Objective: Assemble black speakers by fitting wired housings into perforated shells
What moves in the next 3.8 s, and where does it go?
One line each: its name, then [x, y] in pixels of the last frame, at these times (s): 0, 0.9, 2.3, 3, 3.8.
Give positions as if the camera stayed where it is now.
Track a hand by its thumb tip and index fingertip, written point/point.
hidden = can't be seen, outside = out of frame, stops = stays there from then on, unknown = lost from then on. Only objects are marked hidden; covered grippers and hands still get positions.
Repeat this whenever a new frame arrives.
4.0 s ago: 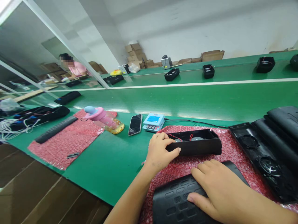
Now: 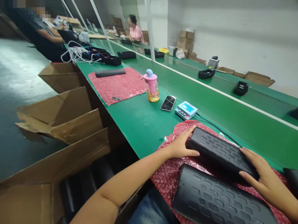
black speaker with patterned shell: [221, 200] [221, 200] [223, 198] [226, 207] [229, 211]
left hand: [199, 157]/[195, 126] [200, 157]/[196, 126] [206, 214]/[217, 173] [204, 215]/[217, 181] [205, 222]/[216, 183]
right hand: [240, 171]/[240, 151] [248, 132]/[242, 106] [232, 223]/[234, 182] outside/[226, 190] [214, 165]/[214, 137]

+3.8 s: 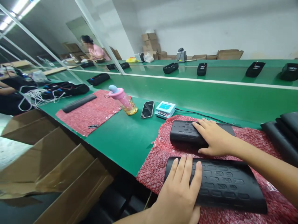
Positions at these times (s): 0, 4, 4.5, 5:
black speaker with patterned shell: [215, 184] hidden hidden [204, 155]
black perforated speaker shell: [201, 137] hidden hidden [203, 127]

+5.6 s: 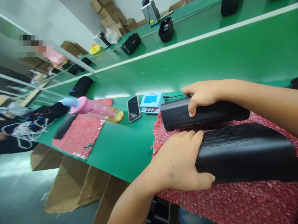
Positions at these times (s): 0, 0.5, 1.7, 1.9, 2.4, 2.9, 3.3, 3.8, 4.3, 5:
black speaker with patterned shell: [237, 154] [234, 158] [240, 161] [240, 162] [245, 165] [248, 176] [249, 187] outside [146, 18] [175, 56]
black perforated speaker shell: [204, 113] [205, 114] [206, 116] [206, 117] [207, 120] [207, 125] [211, 133] [229, 104] [272, 2] [269, 36]
left hand: [212, 178]/[206, 139] [215, 182]/[209, 138] [221, 187]/[212, 140] [222, 188]/[212, 140] [228, 191]/[211, 143] [232, 208]/[214, 152] [223, 193]/[226, 163] outside [161, 23]/[134, 19] [188, 87]/[185, 72]
right hand: [189, 113]/[184, 101] [188, 115]/[185, 101] [199, 119]/[192, 106] [199, 120]/[191, 106] [207, 124]/[193, 110] [217, 133]/[193, 120] [224, 152]/[185, 118] [227, 115]/[199, 104] [248, 13]/outside [211, 70]/[214, 62]

